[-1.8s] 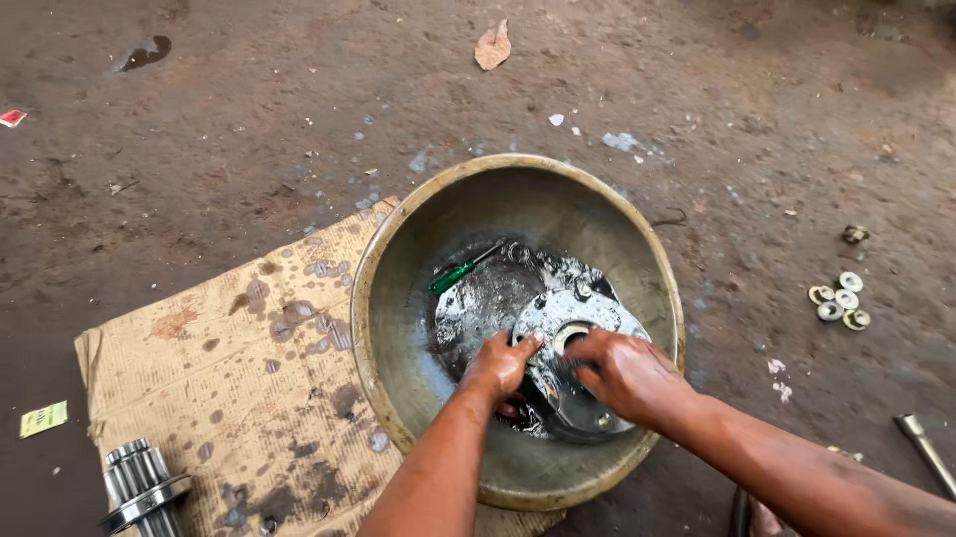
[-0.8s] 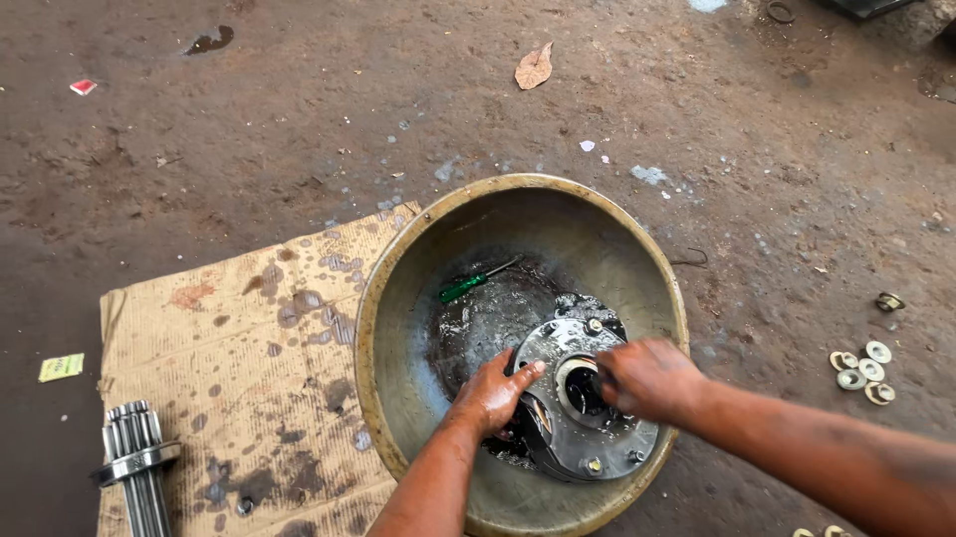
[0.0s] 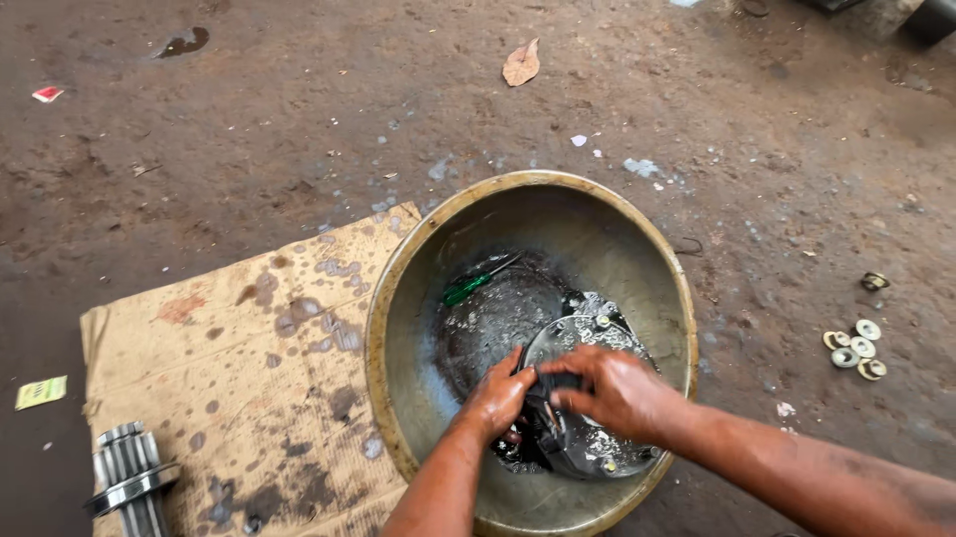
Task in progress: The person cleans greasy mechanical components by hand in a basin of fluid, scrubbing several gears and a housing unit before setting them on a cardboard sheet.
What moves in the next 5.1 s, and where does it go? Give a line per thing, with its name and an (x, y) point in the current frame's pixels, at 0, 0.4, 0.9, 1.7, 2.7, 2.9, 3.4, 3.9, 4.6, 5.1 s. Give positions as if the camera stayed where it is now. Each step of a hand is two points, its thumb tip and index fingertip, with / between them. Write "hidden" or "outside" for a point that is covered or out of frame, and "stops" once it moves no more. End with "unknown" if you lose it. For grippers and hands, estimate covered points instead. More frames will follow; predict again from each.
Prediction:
round metal housing with central bore: (589, 395) (593, 390) (598, 393) (588, 400) (538, 396) (541, 400) (538, 379) (528, 370) (533, 379) (520, 373)
small dark scrubbing rag: (559, 385) (557, 389) (658, 358) (625, 343) (604, 334) (615, 370) (609, 319) (544, 360) (599, 327) hidden
left hand: (538, 365)/(517, 341) (545, 361)/(520, 341) (547, 360)/(515, 354) (529, 363)/(503, 390) (483, 333)/(459, 346) (485, 340)/(450, 344) (589, 398)/(552, 388) (596, 407)/(551, 352) (595, 456)/(538, 379) (581, 401)/(518, 373)
right hand: (562, 400)/(552, 371) (560, 405)/(562, 382) (652, 325)/(657, 339) (592, 345)/(616, 333) (614, 370)/(604, 335) (613, 386)/(599, 364) (578, 304)/(563, 304) (508, 383)/(521, 396) (601, 348)/(586, 312) (619, 410)/(592, 360)

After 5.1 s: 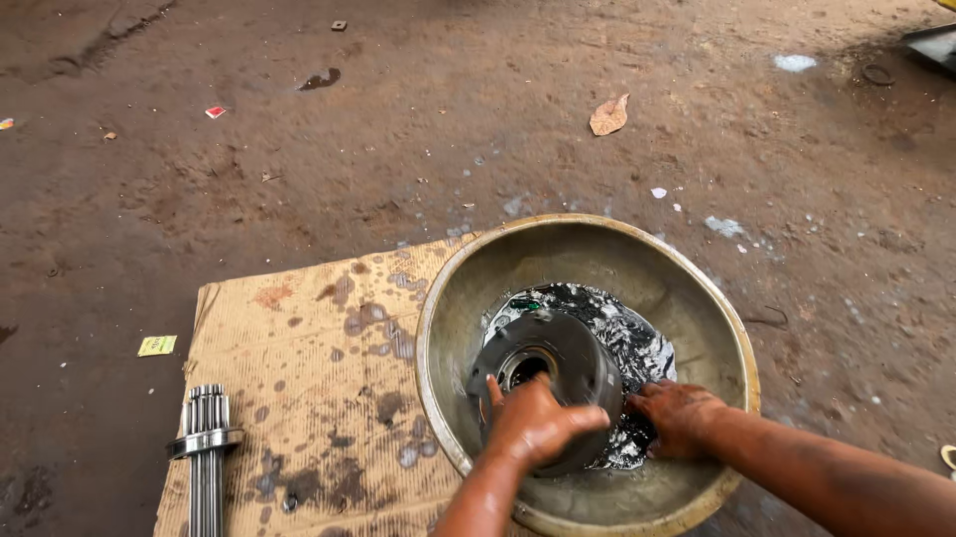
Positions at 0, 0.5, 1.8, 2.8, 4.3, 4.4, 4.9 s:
round metal housing with central bore: (545, 388) (539, 384) (579, 348) (566, 363) (559, 338) (554, 357) (520, 362)
small dark scrubbing rag: hidden hidden (614, 321) hidden (599, 326) (598, 344) (548, 334)
left hand: (600, 423)/(545, 390) (573, 371)/(533, 368) (575, 308)/(593, 323) (536, 300)/(550, 315) (540, 291)/(562, 320) (549, 282)/(543, 304) (531, 300)/(513, 279)
right hand: (646, 448)/(625, 394) (627, 439)/(606, 405) (596, 313)/(634, 328) (560, 323)/(558, 284) (594, 351)/(601, 323) (588, 373)/(593, 345) (543, 370)/(543, 347)

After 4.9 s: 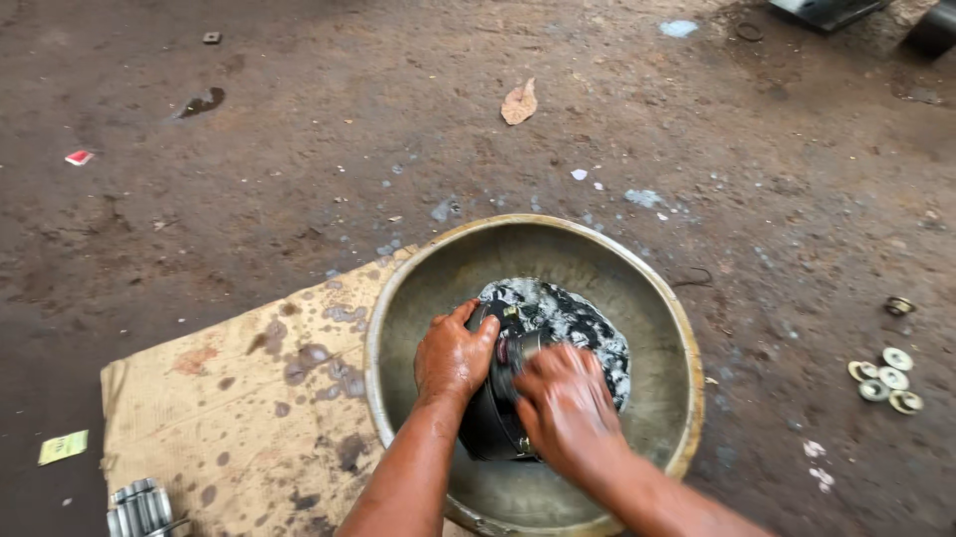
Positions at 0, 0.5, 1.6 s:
small dark scrubbing rag: (526, 358) (509, 348) hidden
right hand: (528, 396)/(524, 372) (507, 375)/(510, 362) (530, 343)/(551, 360)

